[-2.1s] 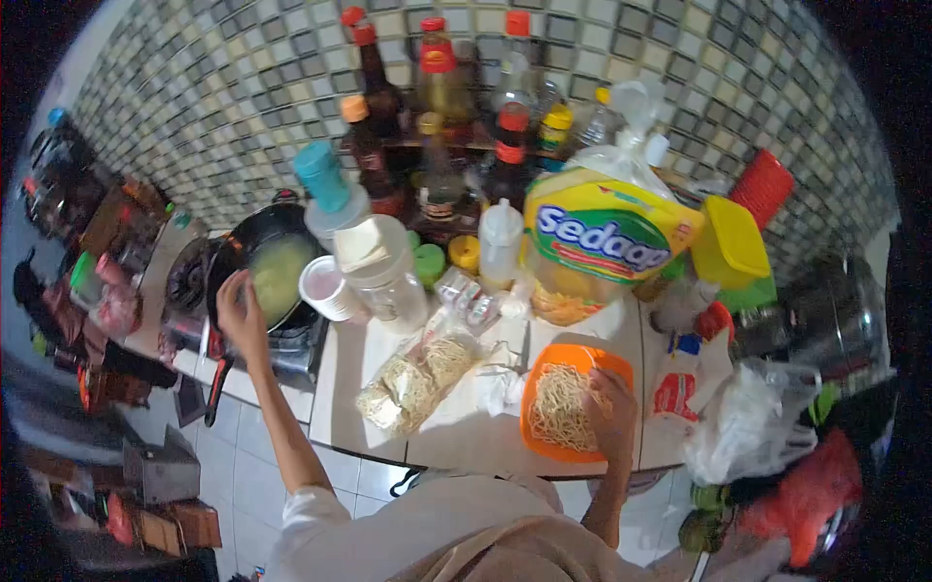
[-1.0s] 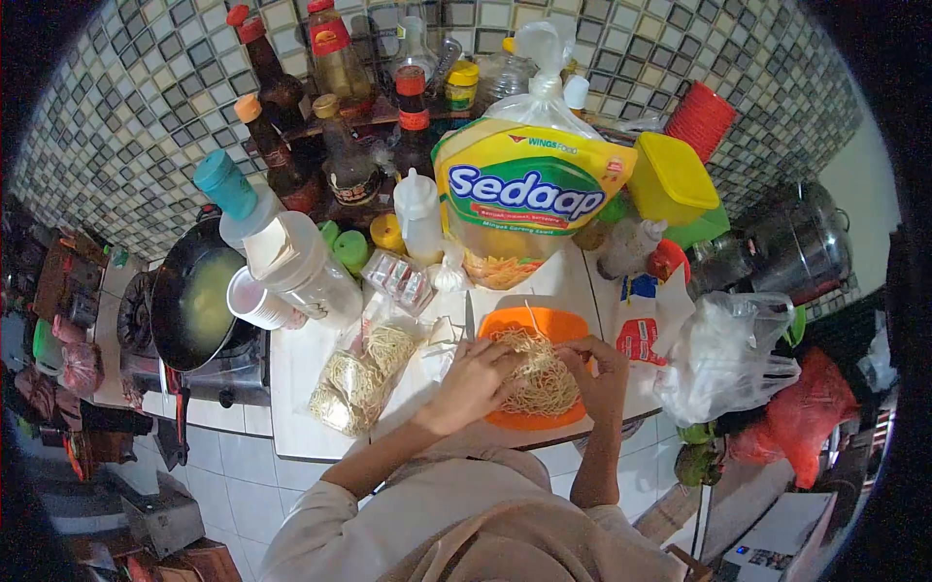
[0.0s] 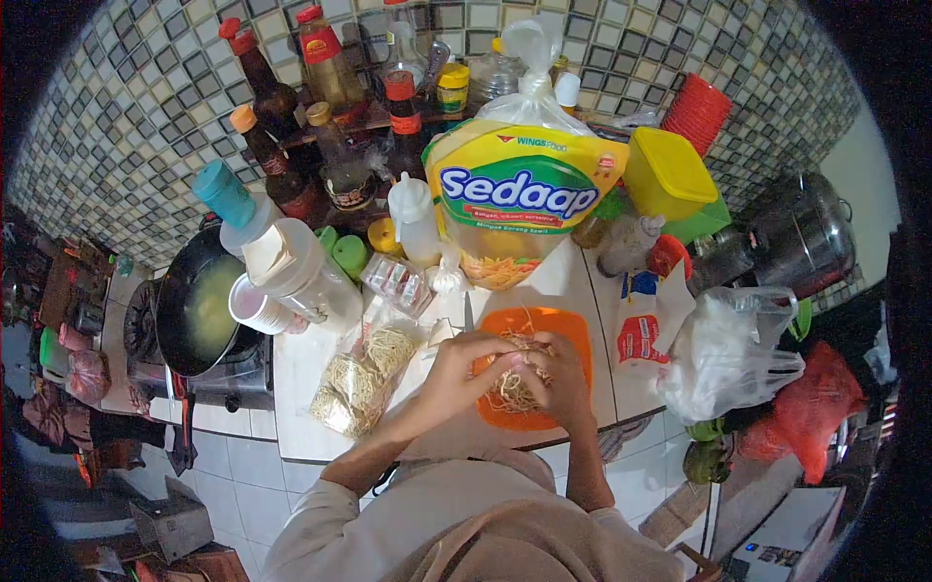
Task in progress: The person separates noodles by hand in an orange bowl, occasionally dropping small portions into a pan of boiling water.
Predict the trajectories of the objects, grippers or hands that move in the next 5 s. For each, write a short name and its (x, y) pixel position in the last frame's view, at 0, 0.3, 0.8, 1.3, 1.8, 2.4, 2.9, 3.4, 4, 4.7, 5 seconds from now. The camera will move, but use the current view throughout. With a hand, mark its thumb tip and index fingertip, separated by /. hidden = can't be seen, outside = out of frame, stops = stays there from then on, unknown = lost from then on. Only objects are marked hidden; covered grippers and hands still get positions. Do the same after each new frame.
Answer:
small wound bundle of noodle strands: (521, 359) (529, 343) (555, 319) (568, 339) (586, 334) (567, 355) (539, 344) (501, 316) (482, 322) (465, 331) (505, 364)
left hand: (514, 362)/(515, 350) (519, 340)/(525, 333) (539, 312)/(552, 312) (558, 374)/(562, 352) (538, 367)/(545, 367) (545, 385)/(553, 372) (492, 366)/(511, 376) (459, 331)/(477, 313) (446, 340)/(469, 339) (447, 319)/(451, 300) (484, 372)/(500, 357)
right hand: (517, 371)/(521, 351) (552, 361)/(558, 345) (552, 367)/(552, 353) (609, 339)/(574, 337) (697, 326)/(670, 305) (631, 334)/(586, 326) (615, 324)/(586, 317) (577, 344)/(553, 343) (569, 343)/(555, 341) (504, 419)/(503, 411) (539, 395)/(539, 384)

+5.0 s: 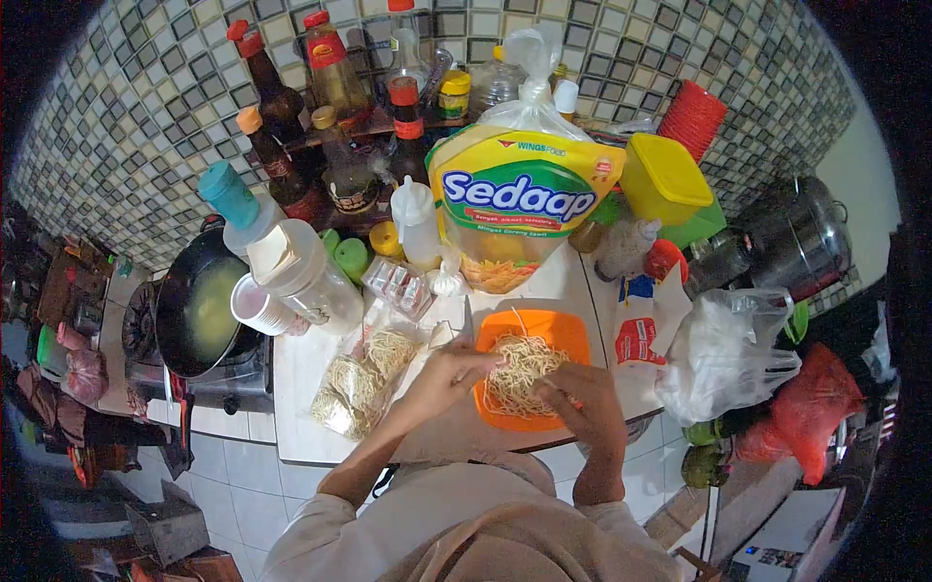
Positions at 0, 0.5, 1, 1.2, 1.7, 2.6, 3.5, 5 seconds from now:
small wound bundle of noodle strands: (505, 364) (508, 395) (486, 337) (501, 358) (523, 378) (518, 368) stops
left hand: (485, 373)/(500, 357) (495, 403)/(515, 398) (482, 339)/(496, 328) (494, 357)/(502, 341) (513, 386)/(526, 381) (503, 378)/(513, 363) (507, 376)/(519, 376) (513, 380)/(508, 367)
right hand: (540, 394)/(540, 383) (560, 345)/(561, 346) (514, 382)/(523, 375) (510, 393)/(516, 384) (538, 372)/(542, 364) (520, 382)/(527, 373) (528, 372)/(523, 361) (524, 375)/(518, 375)

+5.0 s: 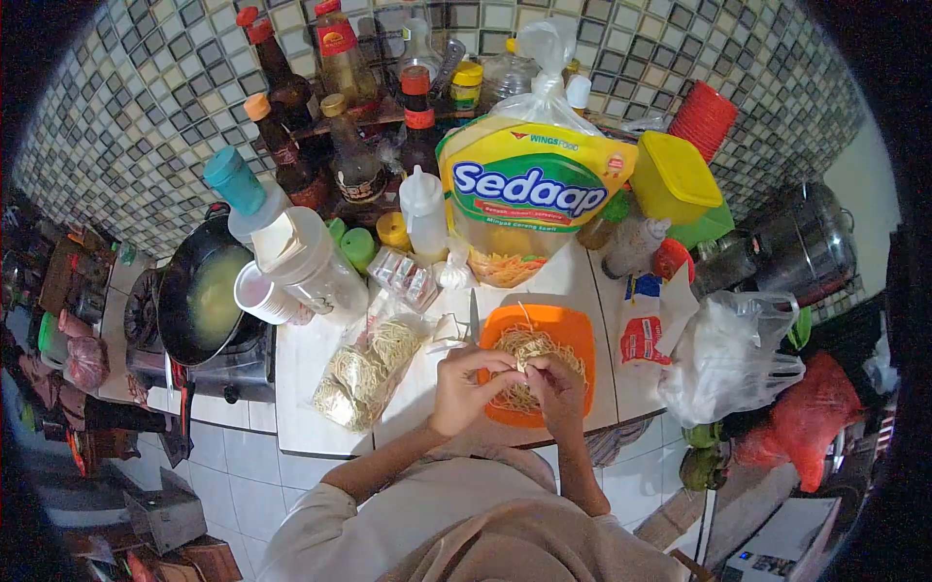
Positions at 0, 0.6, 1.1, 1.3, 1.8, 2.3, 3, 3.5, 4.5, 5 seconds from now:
small wound bundle of noodle strands: (521, 367) (517, 366) (514, 368) (512, 367) (509, 366) (498, 356) (493, 338) (506, 348) (496, 353) (494, 356)
left hand: (518, 375)/(514, 362) (516, 377)/(515, 359) (513, 382)/(512, 363) (509, 383)/(513, 361) (498, 386)/(511, 366) (491, 370)/(493, 362) (484, 356)/(489, 349) (497, 355)/(506, 351) (490, 352)/(502, 356) (487, 351)/(499, 354)
right hand: (529, 371)/(524, 370) (529, 374)/(517, 370) (518, 380)/(510, 375) (520, 380)/(519, 373) (524, 379)/(526, 370) (547, 329)/(542, 319) (545, 341)/(545, 332) (524, 359)/(522, 350) (539, 375)/(510, 354) (536, 384)/(508, 359)

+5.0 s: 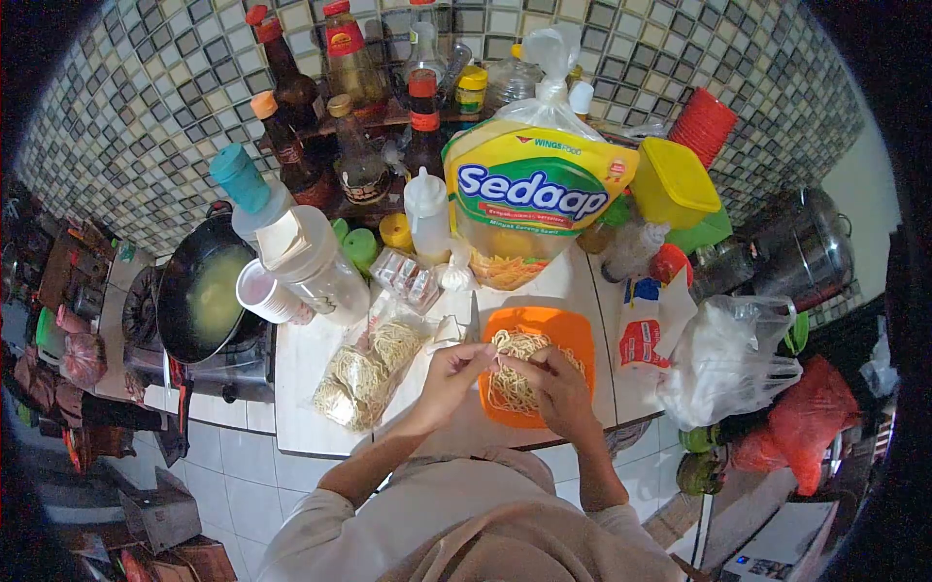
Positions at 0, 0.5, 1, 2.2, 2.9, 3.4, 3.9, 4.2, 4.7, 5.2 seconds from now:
small wound bundle of noodle strands: (497, 356) (520, 374) (515, 369) (517, 382) (519, 384) (511, 363) (517, 365) (512, 378) (518, 388) (509, 381)
left hand: (489, 351)/(501, 355) (509, 379)/(511, 374) (506, 376)/(511, 370) (506, 380)/(512, 390) (512, 403)/(516, 393) (502, 372)/(503, 363) (506, 371)/(509, 360) (506, 378)/(509, 381) (510, 388)/(526, 394) (502, 386)/(509, 389)
right hand: (537, 384)/(510, 359) (541, 358)/(541, 351) (522, 372)/(525, 362) (521, 395)/(530, 380) (525, 387)/(526, 377) (538, 365)/(537, 349) (513, 376)/(518, 355) (514, 385)/(517, 369) (516, 394)/(519, 375) (510, 386)/(515, 373)

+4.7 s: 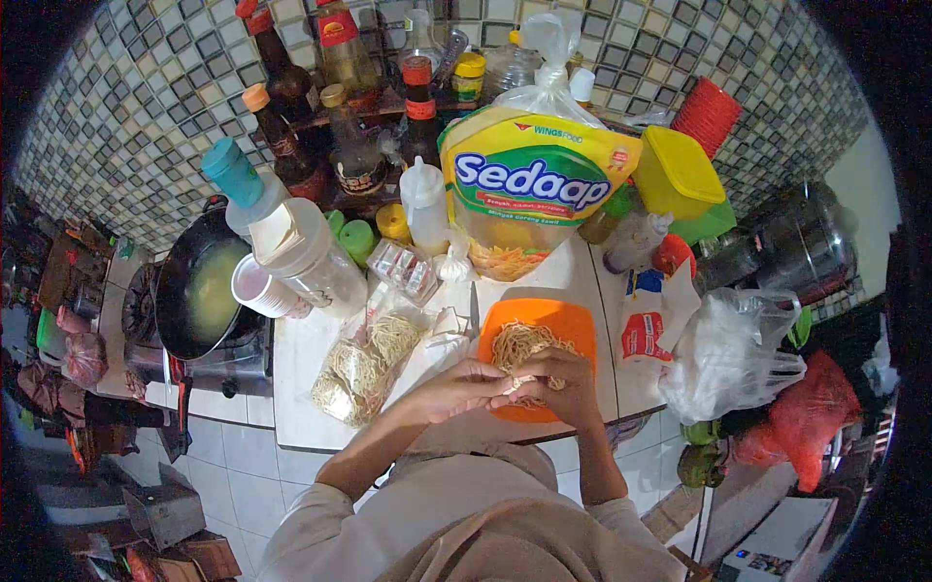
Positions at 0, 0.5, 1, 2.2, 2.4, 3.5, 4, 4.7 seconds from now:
orange plastic bowl of noodles: (537, 359) (537, 359) (537, 359) (521, 374) (489, 385) (473, 388) (457, 390) (470, 388)
small wound bundle of noodle strands: (517, 383) (508, 376) (387, 394) hidden hidden hidden hidden hidden
left hand: (509, 383)/(525, 388) (501, 381)/(508, 383) (366, 401)/(376, 391) (183, 328)/(189, 326) (265, 354)/(267, 352) (409, 404)/(415, 392) (372, 403)/(378, 389) (398, 415)/(412, 390)
right hand: (515, 389)/(518, 370) (509, 381)/(515, 368) (405, 413)/(398, 389) (486, 385)/(494, 352) (451, 383)/(460, 362) (529, 380)/(535, 366) (486, 391)/(488, 369) (445, 389)/(454, 379)

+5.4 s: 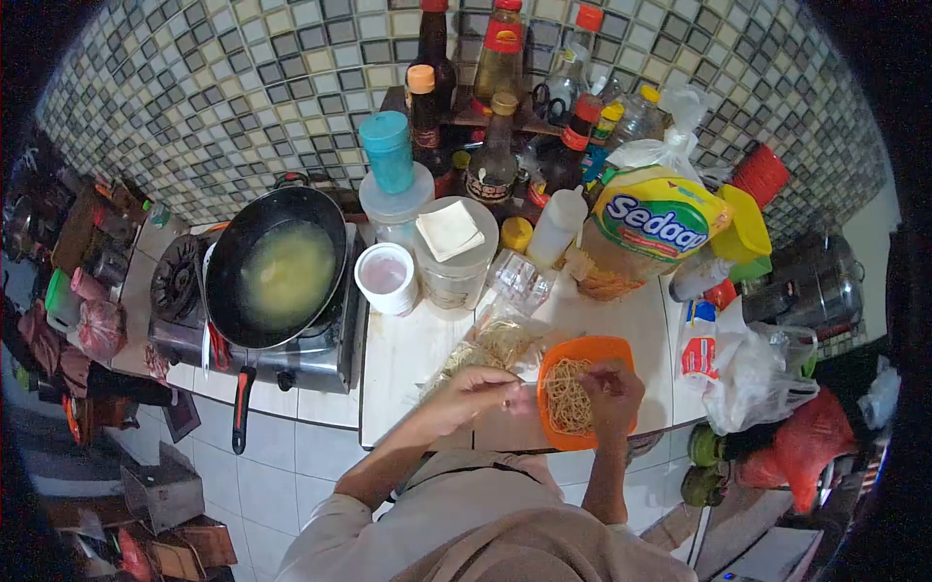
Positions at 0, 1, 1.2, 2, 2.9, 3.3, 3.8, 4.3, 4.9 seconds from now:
small wound bundle of noodle strands: (520, 388) (541, 392) (535, 392) (539, 393) (512, 378) (526, 388) (527, 391) (358, 305) (305, 270)
left hand: (518, 392)/(525, 399) (533, 399)/(540, 406) (524, 390)/(532, 399) (532, 395)/(540, 402) (509, 381)/(514, 390) (517, 390)/(523, 398) (522, 394)/(530, 395) (351, 312)/(357, 310) (303, 277)/(302, 269)
right hand: (581, 377)/(591, 373) (560, 393)/(557, 376) (554, 388)/(549, 378) (548, 395)/(548, 385) (569, 380)/(570, 373) (541, 385)/(544, 378) (536, 396)/(534, 386) (594, 383)/(599, 366) (624, 382)/(624, 379)

